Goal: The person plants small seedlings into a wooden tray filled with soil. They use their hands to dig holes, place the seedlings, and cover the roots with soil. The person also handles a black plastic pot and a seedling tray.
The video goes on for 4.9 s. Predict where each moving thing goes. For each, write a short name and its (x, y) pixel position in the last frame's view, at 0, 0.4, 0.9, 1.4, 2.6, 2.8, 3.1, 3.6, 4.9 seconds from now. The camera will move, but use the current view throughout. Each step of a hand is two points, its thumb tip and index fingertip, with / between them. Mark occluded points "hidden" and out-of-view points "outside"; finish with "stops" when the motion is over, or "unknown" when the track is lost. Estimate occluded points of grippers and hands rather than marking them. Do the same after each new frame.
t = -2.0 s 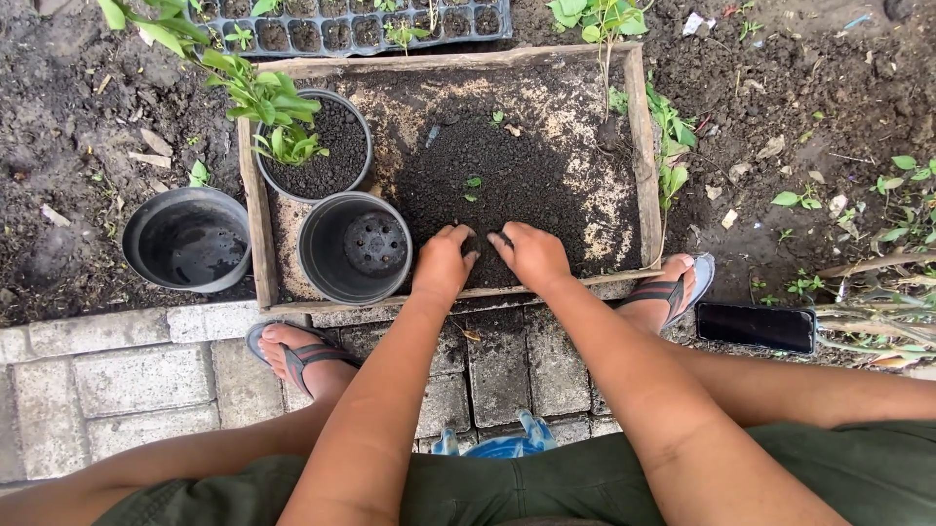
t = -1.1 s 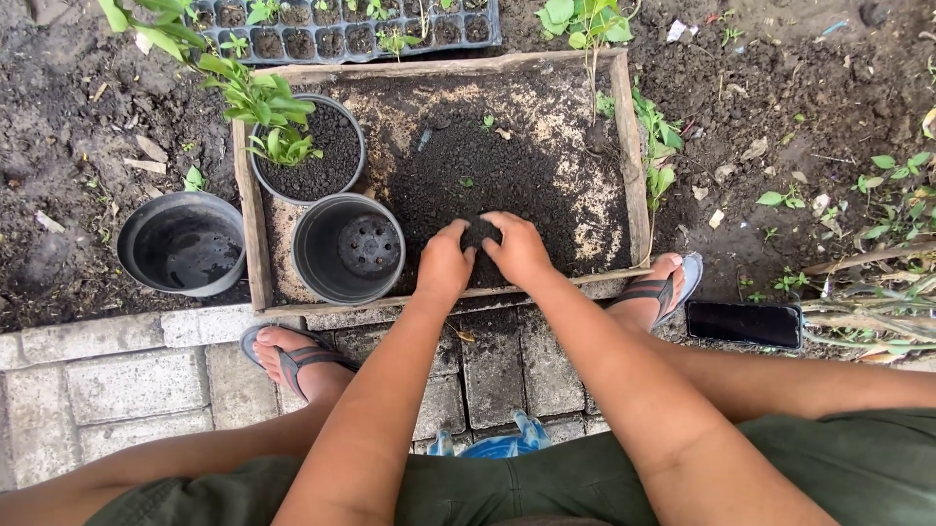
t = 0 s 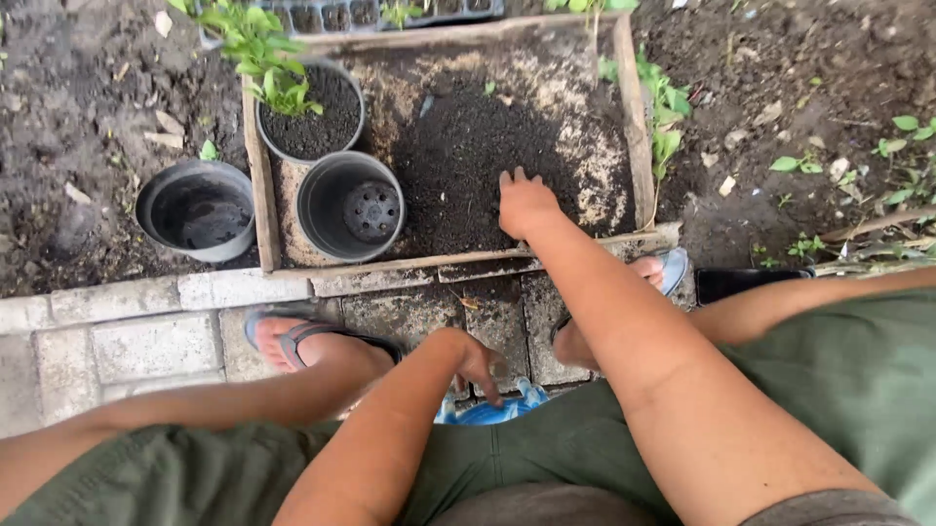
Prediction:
left hand: (503, 417)/(502, 369) (505, 421)/(525, 379) (508, 390)/(535, 371) (510, 398)/(534, 380) (534, 373)/(528, 376) (553, 297)/(550, 310) (493, 175)/(496, 180) (465, 189)/(452, 137) (471, 219)/(448, 177)
right hand: (505, 212)/(508, 175) (496, 194)/(502, 205) (498, 179)/(504, 188) (496, 194)/(499, 191) (495, 201)/(500, 190) (491, 194)/(501, 182) (500, 168)/(511, 166) (483, 166)/(499, 133) (478, 218)/(497, 165)

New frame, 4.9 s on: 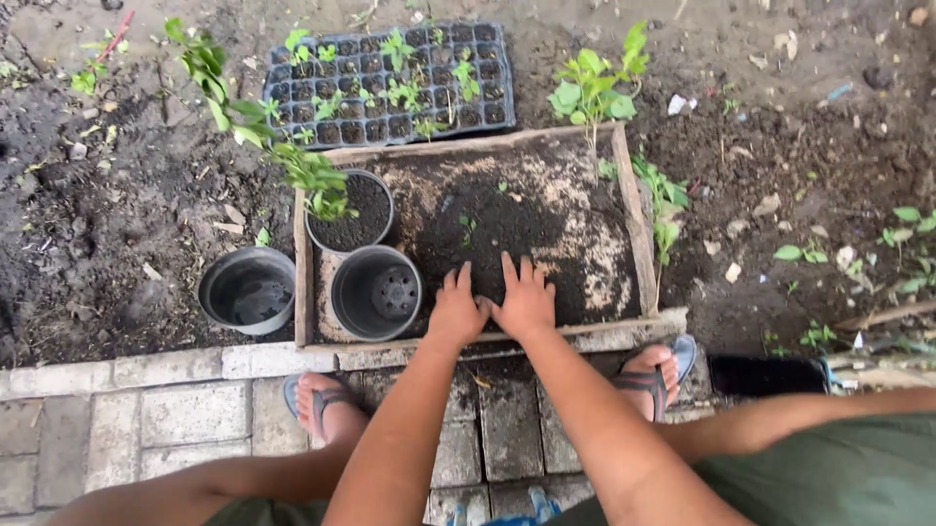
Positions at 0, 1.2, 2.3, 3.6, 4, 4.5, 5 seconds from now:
left hand: (482, 301)/(462, 263) (468, 204)/(471, 206) (486, 237)/(481, 208) (476, 235)/(464, 216) (490, 215)/(484, 205) (378, 239)/(370, 233) (321, 251)/(328, 244)
right hand: (488, 301)/(506, 253) (473, 220)/(477, 206) (490, 227)/(498, 210) (499, 233)/(495, 222) (504, 207)/(498, 214) (412, 217)/(402, 228) (368, 213)/(359, 218)

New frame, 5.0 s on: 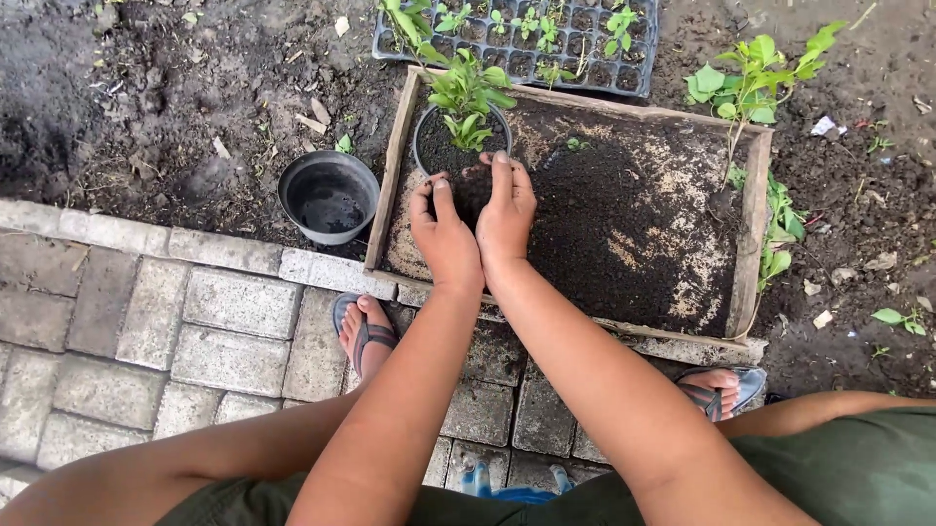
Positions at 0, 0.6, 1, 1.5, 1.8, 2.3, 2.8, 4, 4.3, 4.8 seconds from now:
left hand: (439, 183)/(445, 177) (524, 183)/(530, 155) (618, 210)/(604, 188) (585, 171)/(558, 147) (594, 168)/(589, 148) (609, 149)/(616, 133) (469, 184)/(466, 168) (519, 232)/(505, 222) (620, 267)/(611, 221) (594, 240)/(589, 215)
right hand: (503, 156)/(485, 158) (541, 150)/(537, 140) (658, 198)/(657, 189) (622, 168)/(628, 145) (612, 174)/(602, 158) (635, 145)/(627, 150) (487, 163)/(486, 164) (612, 242)/(635, 227) (622, 211)/(639, 189) (560, 186)/(563, 166)

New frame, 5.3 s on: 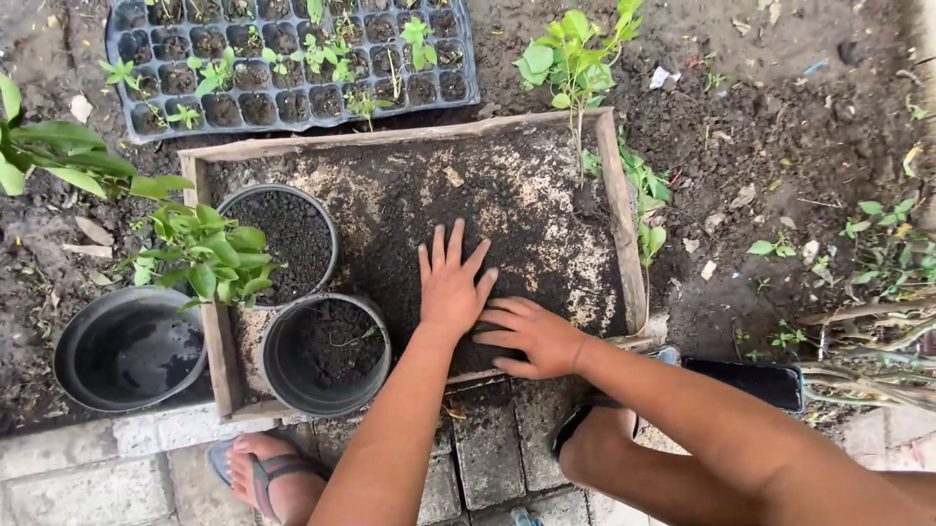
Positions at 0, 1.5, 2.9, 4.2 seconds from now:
broad-leaved light green seedling: (579, 70) (579, 70) (618, 113) (125, 345)
left hand: (494, 269)/(486, 243) (407, 370)/(411, 343) (499, 328)/(474, 287) (295, 350)/(270, 366)
right hand: (494, 358)/(475, 336) (444, 362)/(441, 343) (566, 240)/(567, 234) (300, 404)/(288, 378)

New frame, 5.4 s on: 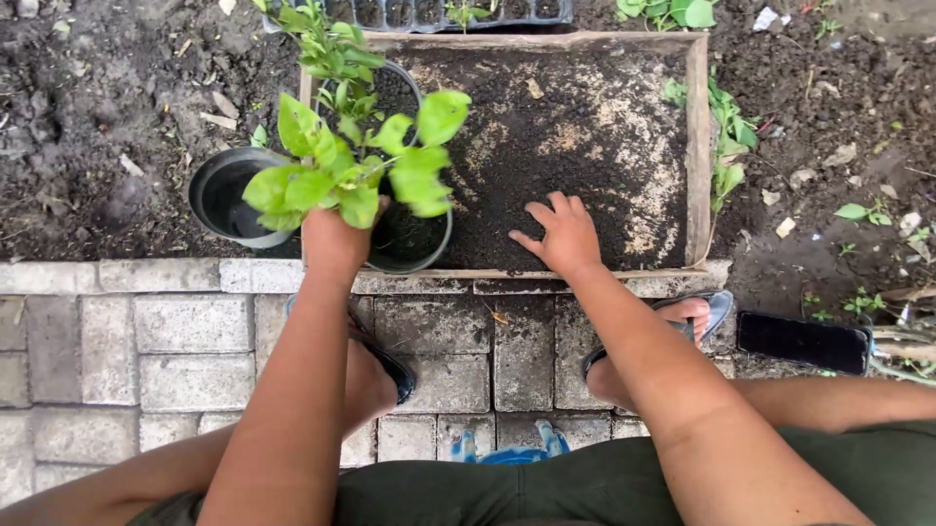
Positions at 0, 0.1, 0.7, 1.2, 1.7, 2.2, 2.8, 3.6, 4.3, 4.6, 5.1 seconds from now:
broad-leaved light green seedling: (351, 168) (354, 161) (371, 176) (375, 160) (369, 168) (386, 171) (379, 181) (387, 176) (365, 174) stops
left hand: (370, 189)/(353, 198) (365, 181)/(348, 192) (374, 181)/(359, 195) (350, 180)/(336, 197) (360, 190)/(347, 207) (360, 192)/(348, 209) (345, 191)/(335, 211) (354, 195)/(345, 218) (523, 284)/(512, 262) (538, 281)/(503, 241) (497, 179)/(498, 163)
right hand: (518, 231)/(529, 207) (524, 237)/(531, 211) (502, 136)/(510, 136) (391, 189)/(400, 168) (526, 189)/(560, 151) (471, 255)/(479, 234) (542, 184)/(562, 215) (495, 169)/(487, 140) (556, 249)/(589, 218) (532, 224)/(532, 193) (492, 217)/(488, 188)

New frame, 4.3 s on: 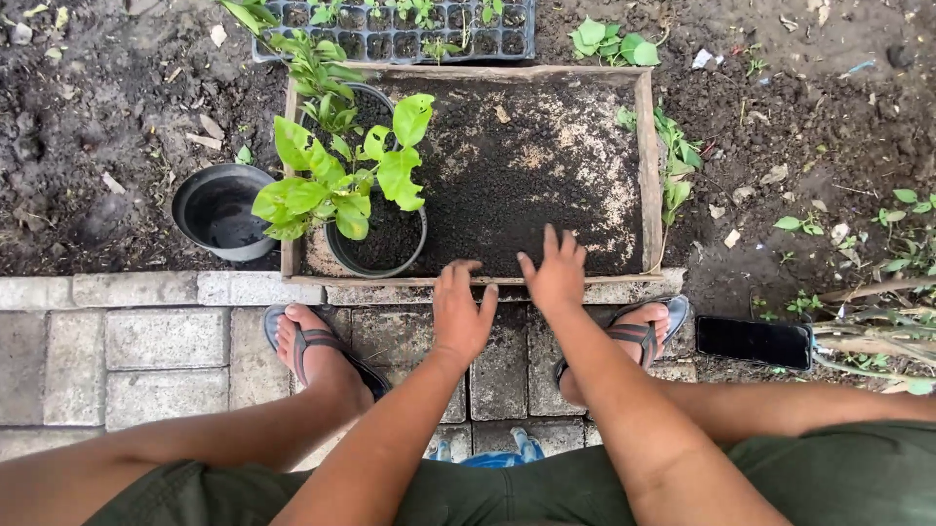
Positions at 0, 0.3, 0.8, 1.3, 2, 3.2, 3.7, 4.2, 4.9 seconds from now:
broad-leaved light green seedling: (344, 178) (344, 178) (344, 178) (344, 178) (344, 178) (344, 178) (326, 157) (404, 211) (371, 185)
left hand: (489, 285)/(480, 266) (505, 285)/(471, 249) (463, 189)/(463, 175) (483, 216)/(457, 192) (505, 182)/(488, 166) (340, 225)/(344, 223) (360, 234)/(347, 208) (359, 237)/(365, 230) (463, 284)/(470, 267)
right hand: (521, 255)/(550, 227) (497, 231)/(496, 203) (461, 227)/(457, 201) (544, 203)/(569, 173) (521, 183)/(502, 174) (401, 196)/(396, 192) (357, 206)/(353, 191) (396, 229)/(388, 211) (474, 235)/(472, 213)

